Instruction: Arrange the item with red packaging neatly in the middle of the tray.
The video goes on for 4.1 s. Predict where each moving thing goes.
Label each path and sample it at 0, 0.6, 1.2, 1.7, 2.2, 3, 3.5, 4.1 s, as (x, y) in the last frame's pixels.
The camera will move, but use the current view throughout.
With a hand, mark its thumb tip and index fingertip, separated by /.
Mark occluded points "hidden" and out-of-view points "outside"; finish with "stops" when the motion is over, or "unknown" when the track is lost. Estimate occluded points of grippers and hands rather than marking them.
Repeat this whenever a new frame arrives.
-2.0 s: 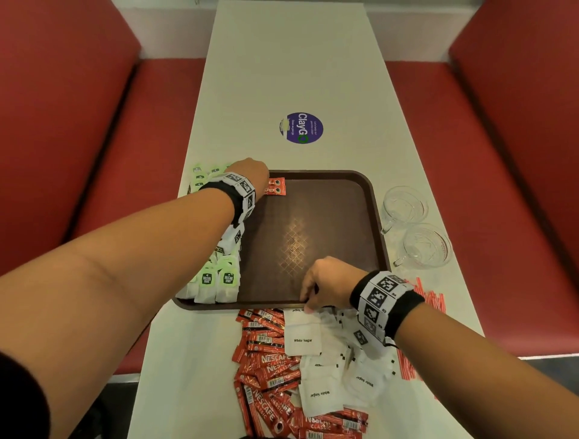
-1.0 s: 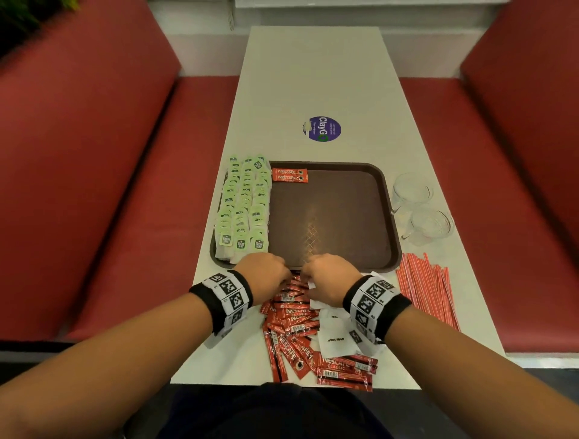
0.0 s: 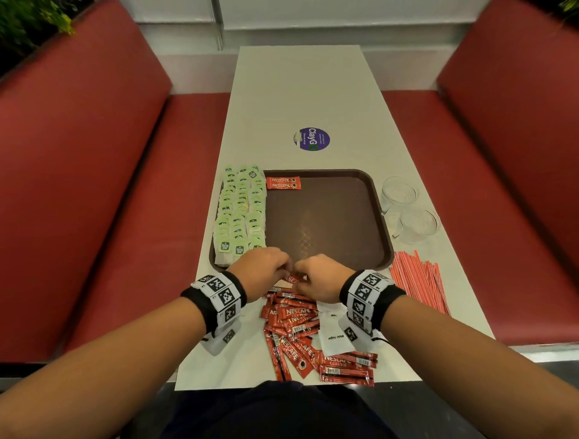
red Nescafe sachet: hidden hidden (285, 254) (290, 213) (292, 201) (294, 191) (288, 189) (288, 189)
red Nescafe sachet: hidden (308, 265) (301, 243) (311, 214) (318, 212) (314, 208) (309, 210) (291, 205)
left hand: (288, 270)/(289, 270) (286, 295)/(287, 290) (275, 252)/(272, 252) (280, 209)/(282, 211) (281, 198)/(283, 197) (288, 182)/(283, 184) (300, 209)/(299, 210) (282, 203)/(285, 202)
right hand: (295, 283)/(295, 283) (308, 273)/(311, 274) (290, 252)/(298, 260) (304, 218)/(308, 219) (317, 219)/(319, 221) (314, 212)/(315, 217) (313, 213)/(315, 218) (322, 271)/(321, 267)

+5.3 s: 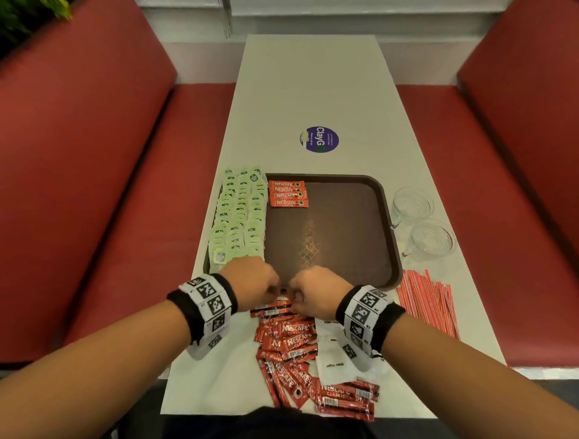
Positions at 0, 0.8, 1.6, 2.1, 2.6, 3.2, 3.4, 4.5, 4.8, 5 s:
red Nescafe sachet: hidden (274, 304) (273, 249) (291, 229) (296, 227) (302, 208) hidden hidden (293, 207) (293, 207)
red Nescafe sachet: hidden (282, 298) (298, 249) (307, 220) (313, 226) (314, 223) (315, 221) (299, 214) (294, 214) (294, 214)
left hand: (277, 291)/(273, 293) (265, 311)/(264, 309) (268, 246)/(278, 239) (281, 226)/(282, 224) (286, 230)/(285, 228) (308, 197)/(300, 202) (313, 221)/(307, 220) (283, 215)/(290, 216) (295, 224)/(297, 223) (283, 272)/(282, 274)
right hand: (291, 306)/(290, 300) (288, 309)/(284, 282) (282, 251)/(282, 248) (302, 227)/(304, 222) (319, 228)/(318, 237) (319, 228)/(321, 232) (316, 224)/(319, 229) (322, 291)/(318, 287) (320, 290)/(317, 284) (303, 291)/(305, 290)

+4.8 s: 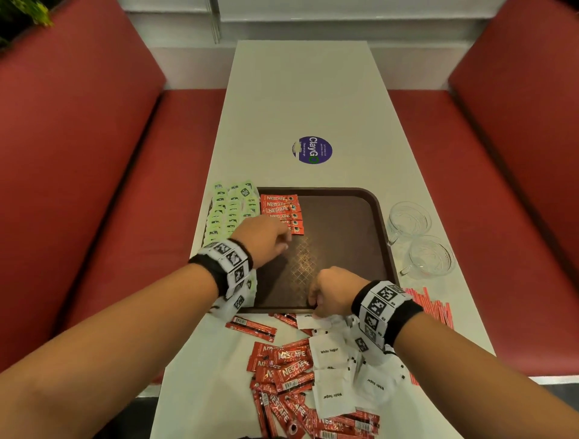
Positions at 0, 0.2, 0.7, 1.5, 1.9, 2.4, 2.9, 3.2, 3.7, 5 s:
red Nescafe sachet: (252, 328) (252, 328) (257, 334) (249, 331) (253, 322) (263, 279) (288, 246) (291, 249) (290, 239) hidden
red Nescafe sachet: (287, 320) (287, 320) (278, 317) (278, 330) (276, 315) (294, 291) (312, 267) (323, 254) (322, 251) (298, 246)
left hand: (288, 244)/(290, 242) (276, 297)/(276, 298) (248, 333)/(254, 327) (237, 335)/(243, 329) (238, 330)/(229, 331) (255, 279)/(255, 271) (277, 242)/(274, 246) (279, 245)/(277, 246) (276, 242)/(277, 239) (297, 246)/(301, 241)
right hand: (315, 313)/(312, 306) (298, 316)/(299, 314) (301, 318)/(298, 319) (299, 324)/(298, 329) (288, 329)/(284, 332) (275, 286)/(275, 271) (304, 255)/(305, 249) (321, 252)/(327, 265) (324, 249)/(326, 267) (303, 246)/(299, 246)

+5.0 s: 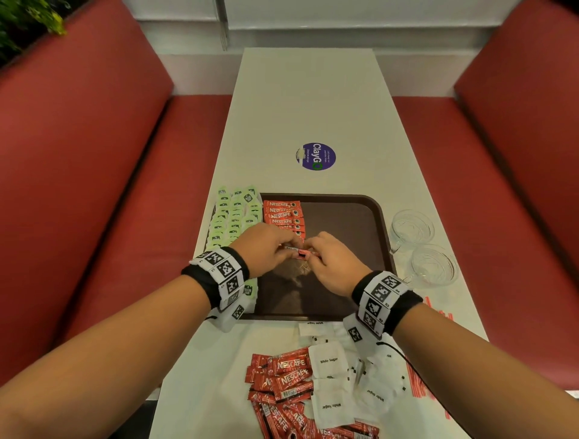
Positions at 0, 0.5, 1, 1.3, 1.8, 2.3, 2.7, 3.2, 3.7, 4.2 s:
red Nescafe sachet: (299, 253) (297, 262) (285, 262) (291, 256) (289, 250) stops
red Nescafe sachet: hidden hidden hidden hidden hidden hidden (280, 354) (274, 314) (286, 290) (292, 271)
red Nescafe sachet: hidden hidden hidden hidden hidden (288, 365) (285, 344) (298, 315) (304, 287) (320, 272)
left hand: (298, 253)/(302, 248) (296, 259)/(291, 254) (284, 256)/(275, 256) (280, 262)/(281, 255) (296, 268)/(288, 268) (283, 375)/(278, 353) (278, 361)/(271, 350) (261, 318)/(256, 318) (278, 284)/(281, 282) (283, 270)/(281, 266)
right hand: (305, 253)/(300, 253) (303, 260)/(299, 261) (312, 319)/(311, 307) (314, 316)/(309, 314) (305, 317)/(311, 317) (292, 358)/(290, 351) (302, 340)/(295, 337) (289, 312)/(301, 328) (304, 290)/(302, 292) (323, 275)/(326, 277)

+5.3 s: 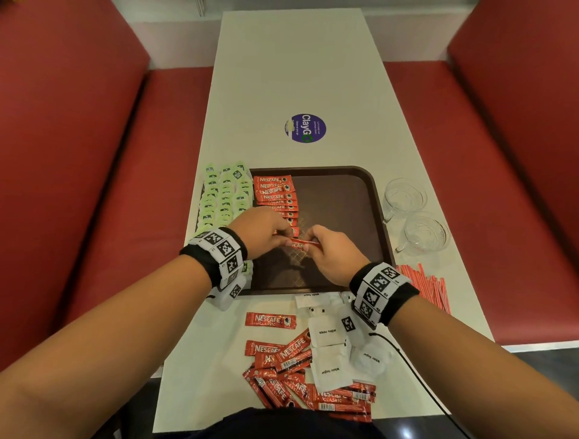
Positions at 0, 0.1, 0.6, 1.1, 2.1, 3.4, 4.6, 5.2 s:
red Nescafe sachet: (303, 243) (291, 241) (284, 245) (287, 239) (282, 237) stops
red Nescafe sachet: (271, 320) (271, 320) (271, 320) (267, 318) (308, 289) (315, 253) (305, 250) (290, 261)
red Nescafe sachet: (294, 346) (294, 346) (294, 346) (294, 346) (299, 340) (287, 261) hidden (282, 244)
left hand: (292, 239)/(289, 239) (279, 237)/(276, 237) (274, 253)/(271, 246) (278, 237)/(275, 233) (301, 352)/(284, 339) (274, 258)/(276, 252) (294, 248)/(294, 247) (280, 262)/(281, 255)
right hand: (304, 245)/(304, 242) (301, 250)/(307, 231) (281, 309)/(280, 299) (277, 317)/(285, 307) (310, 301)/(303, 298) (324, 261)/(325, 260) (303, 254)/(303, 255) (326, 307)/(327, 303)

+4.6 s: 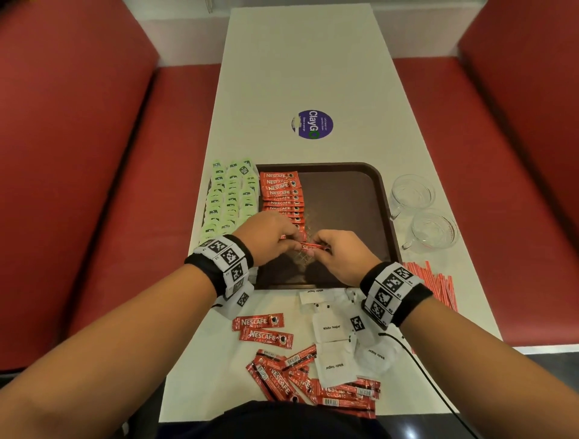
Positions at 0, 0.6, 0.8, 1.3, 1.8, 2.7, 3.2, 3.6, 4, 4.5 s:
red Nescafe sachet: (310, 245) (295, 257) (295, 244) (286, 247) stops
red Nescafe sachet: hidden hidden hidden hidden hidden hidden (341, 356) (322, 301) (301, 268) (290, 261)
bunch of red Nescafe sachets: (349, 400) (349, 400) (349, 400) (349, 400) (354, 394) (342, 384) (350, 353) (349, 292) (318, 265) (322, 241)
left hand: (300, 243)/(299, 243) (285, 257)/(286, 251) (281, 247)/(285, 246) (334, 328)/(328, 321) (334, 415)/(326, 384) (334, 392)/(316, 372) (331, 374)/(315, 364) (308, 293)/(298, 296) (301, 275)/(291, 267) (280, 257)/(276, 255)
right hand: (309, 250)/(309, 251) (332, 303)/(332, 299) (340, 329)/(342, 323) (354, 390)/(361, 371) (355, 396)/(361, 377) (344, 385)/(350, 380) (366, 364)/(360, 355) (352, 309)/(361, 308) (320, 276)/(320, 284) (326, 252)/(329, 259)

